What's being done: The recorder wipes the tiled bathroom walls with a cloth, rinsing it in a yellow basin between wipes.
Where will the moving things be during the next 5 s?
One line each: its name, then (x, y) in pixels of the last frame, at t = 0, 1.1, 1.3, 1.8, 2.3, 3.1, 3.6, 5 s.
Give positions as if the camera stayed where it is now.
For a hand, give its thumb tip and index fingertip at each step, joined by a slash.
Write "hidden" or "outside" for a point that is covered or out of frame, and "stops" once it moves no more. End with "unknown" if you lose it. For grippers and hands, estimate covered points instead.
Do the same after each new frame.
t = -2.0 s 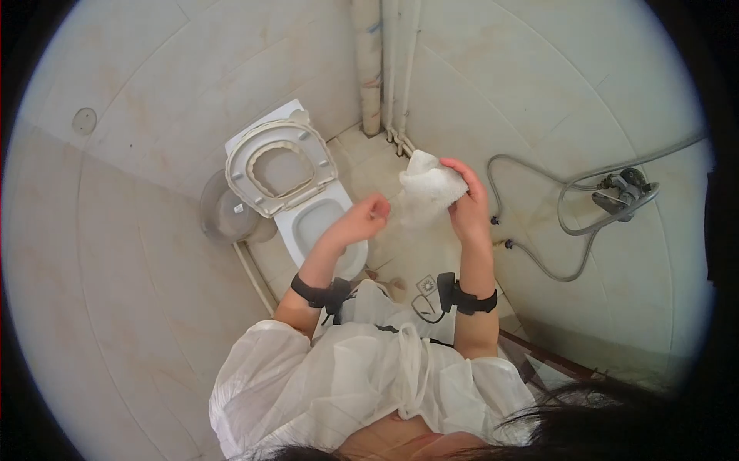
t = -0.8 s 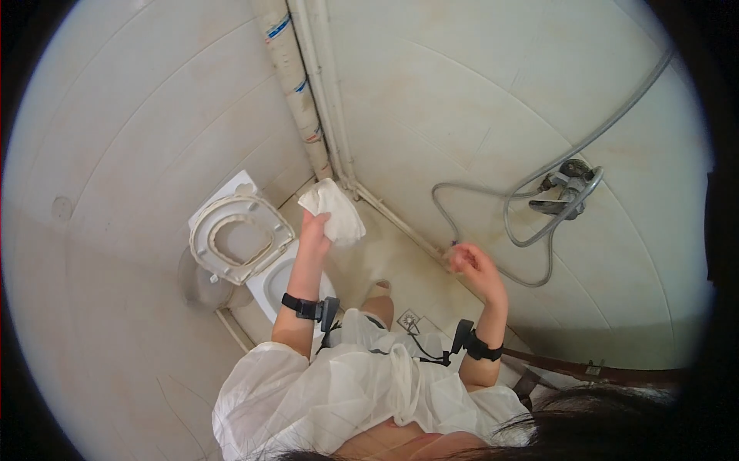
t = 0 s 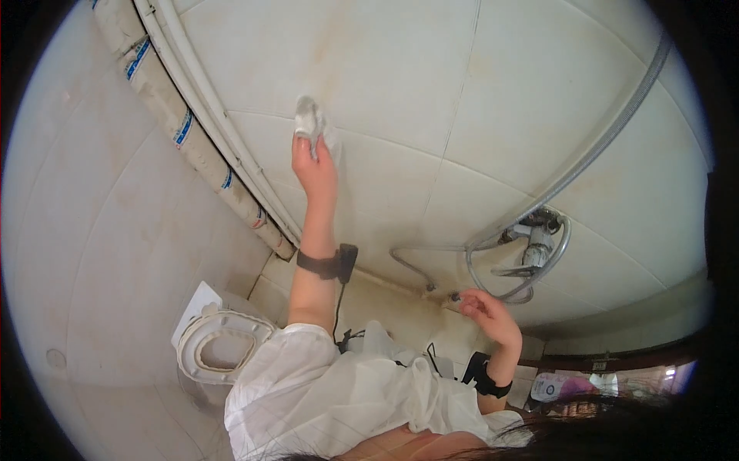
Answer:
white cleaning cloth: (312, 122) (401, 124) (348, 114) (375, 81) (410, 116) (360, 81) (368, 71) (415, 197)
left hand: (322, 140)/(313, 124) (380, 124)/(388, 102) (344, 111)/(342, 88) (367, 104)/(378, 69) (404, 124)/(407, 100) (355, 82)/(359, 53) (363, 68)/(364, 46) (411, 177)/(417, 161)
right hand: (467, 310)/(463, 296) (430, 307)/(425, 292) (432, 306)/(425, 290) (429, 308)/(422, 293) (418, 310)/(410, 294) (423, 314)/(417, 297) (431, 308)/(428, 292) (424, 316)/(424, 300)

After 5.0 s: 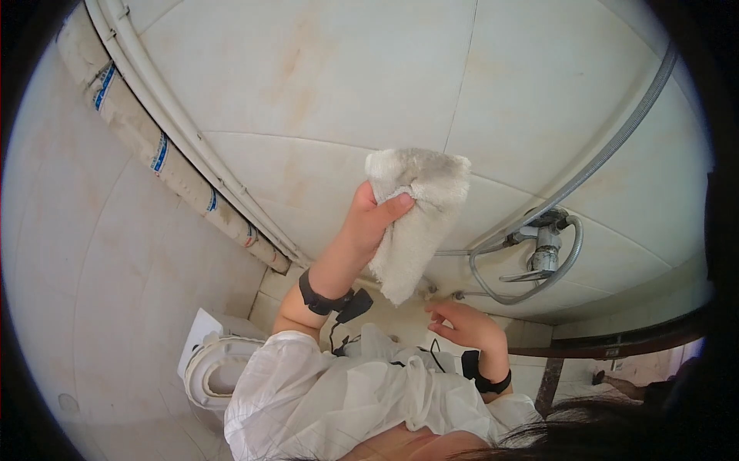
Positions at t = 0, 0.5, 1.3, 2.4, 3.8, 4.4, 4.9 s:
white cleaning cloth: (416, 214) (368, 135) (398, 148) (435, 348) (510, 58) (513, 112) (508, 120)
left hand: (411, 193)/(415, 173) (367, 148)/(389, 112) (379, 142)/(369, 108) (433, 337)/(438, 320) (550, 78)/(591, 72) (553, 124)/(579, 114) (554, 130)/(581, 122)
right hand: (433, 329)/(431, 312) (437, 336)/(437, 318) (447, 363)/(448, 351) (444, 427)/(449, 413) (492, 370)/(495, 359) (494, 360)/(496, 348) (491, 360)/(493, 348)

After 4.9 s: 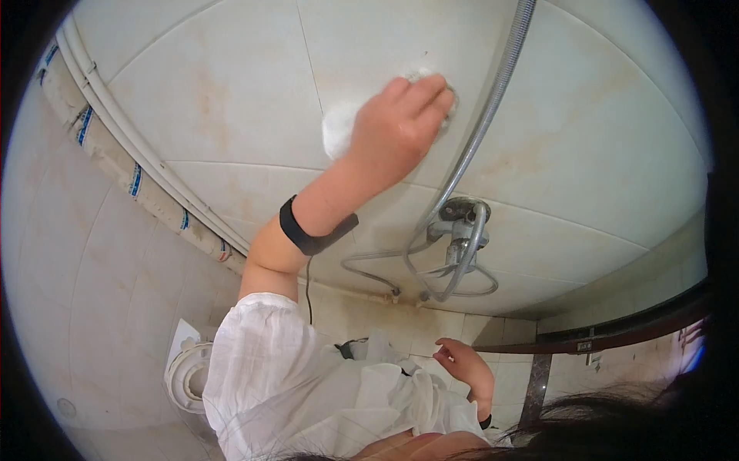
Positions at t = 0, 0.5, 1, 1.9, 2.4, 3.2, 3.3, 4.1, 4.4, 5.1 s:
white cleaning cloth: (364, 118) (365, 133) (392, 296) (563, 319) (541, 110) (596, 97) (571, 99) (621, 163) (662, 108) hidden
left hand: (424, 115)/(450, 98) (417, 126)/(445, 110) (394, 280)/(401, 250) (391, 325)/(408, 300) (337, 275)/(340, 263) (359, 356)/(358, 350) (361, 364)/(361, 358) (393, 372)/(394, 368) (406, 354)/(406, 349) (418, 345)/(419, 341)
right hand: (436, 357)/(439, 345) (435, 358)/(439, 346) (421, 365)/(412, 354) (573, 319)/(603, 293) (554, 139)/(543, 99) (607, 90)/(611, 62) (571, 123)/(572, 83) (632, 140)/(644, 114) unknown

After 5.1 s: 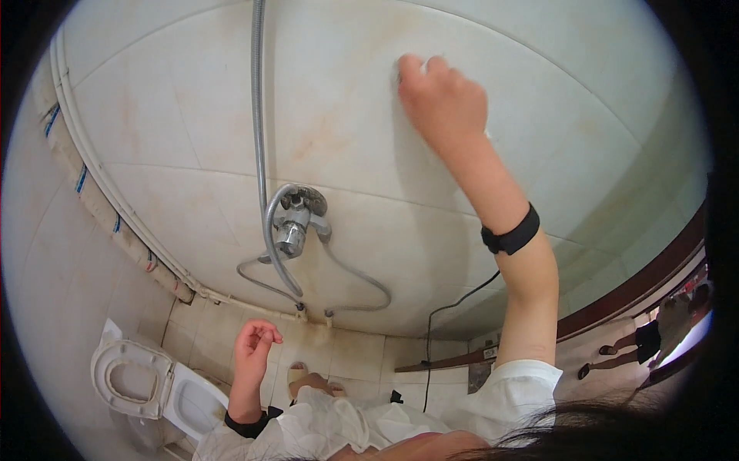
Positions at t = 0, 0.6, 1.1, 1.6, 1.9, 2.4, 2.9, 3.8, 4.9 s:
white cleaning cloth: hidden hidden (440, 122) (485, 140) (412, 222) (496, 159) (399, 279) (574, 401) (614, 408)
red-brown door with frosted glass: (629, 297) (629, 297) (629, 297) (629, 297) (629, 297) (629, 297) (629, 297) (629, 297) (569, 254)
left hand: (271, 332)/(272, 328) (260, 338)/(261, 334) (266, 336)/(267, 332) (259, 333)/(259, 328) (274, 324)/(276, 320) (308, 301)/(314, 297) (333, 297)/(341, 294) (501, 352)/(506, 319) (470, 329)/(474, 306)
right hand: (421, 84)/(423, 81) (485, 22)/(490, 30) (419, 111)/(422, 113) (505, 99)/(512, 100) (422, 196)/(429, 196) (512, 141)/(521, 141) (403, 265)/(409, 257) (594, 393)/(592, 388) (626, 412)/(633, 400)

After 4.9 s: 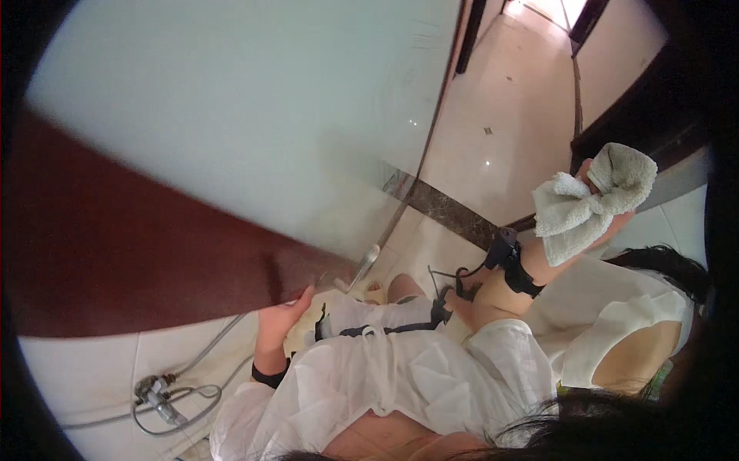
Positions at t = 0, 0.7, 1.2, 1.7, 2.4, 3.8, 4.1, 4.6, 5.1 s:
white cleaning cloth: (593, 199) (536, 99) (538, 127) (564, 134) (578, 109) (592, 111) (590, 114) (587, 105) (587, 108)
red-brown door with frosted glass: (254, 150) (268, 121) (254, 187) (285, 207) hidden hidden hidden hidden hidden
left hand: (311, 290)/(287, 269) (256, 344)/(242, 328) (296, 272)/(304, 268) (378, 169)/(379, 172) (482, 119)/(480, 122) (572, 118)/(582, 114) (574, 121)/(582, 119) (572, 105)/(576, 98) (570, 109)/(579, 106)
right hand: (620, 202)/(615, 166) (550, 85)/(541, 74) (552, 112)/(547, 110) (581, 126)/(578, 125) (589, 107)/(583, 103) (607, 123)/(602, 113) (599, 121)/(596, 112) (594, 112)/(591, 104) (577, 110)/(589, 109)

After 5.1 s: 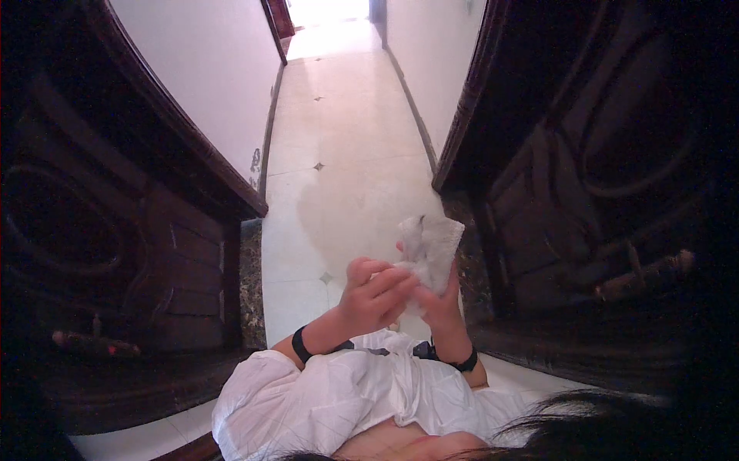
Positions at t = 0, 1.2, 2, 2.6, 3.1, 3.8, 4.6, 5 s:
white cleaning cloth: (427, 251) (435, 275) (448, 271) (459, 268) (473, 270) (448, 263) (474, 253) (482, 260)
left hand: (398, 292)/(409, 286) (389, 302)/(398, 299) (384, 290)/(388, 285) (385, 285)/(392, 276) (404, 281)/(412, 269) (411, 295)/(424, 279) (405, 302)/(403, 295) (422, 289)/(420, 278)
right hand: (411, 290)/(432, 232) (425, 304)/(450, 253) (436, 302)/(457, 254) (439, 295)/(466, 253) (455, 294)/(488, 255) (438, 297)/(466, 248) (456, 281)/(490, 238) (467, 282)/(501, 245)

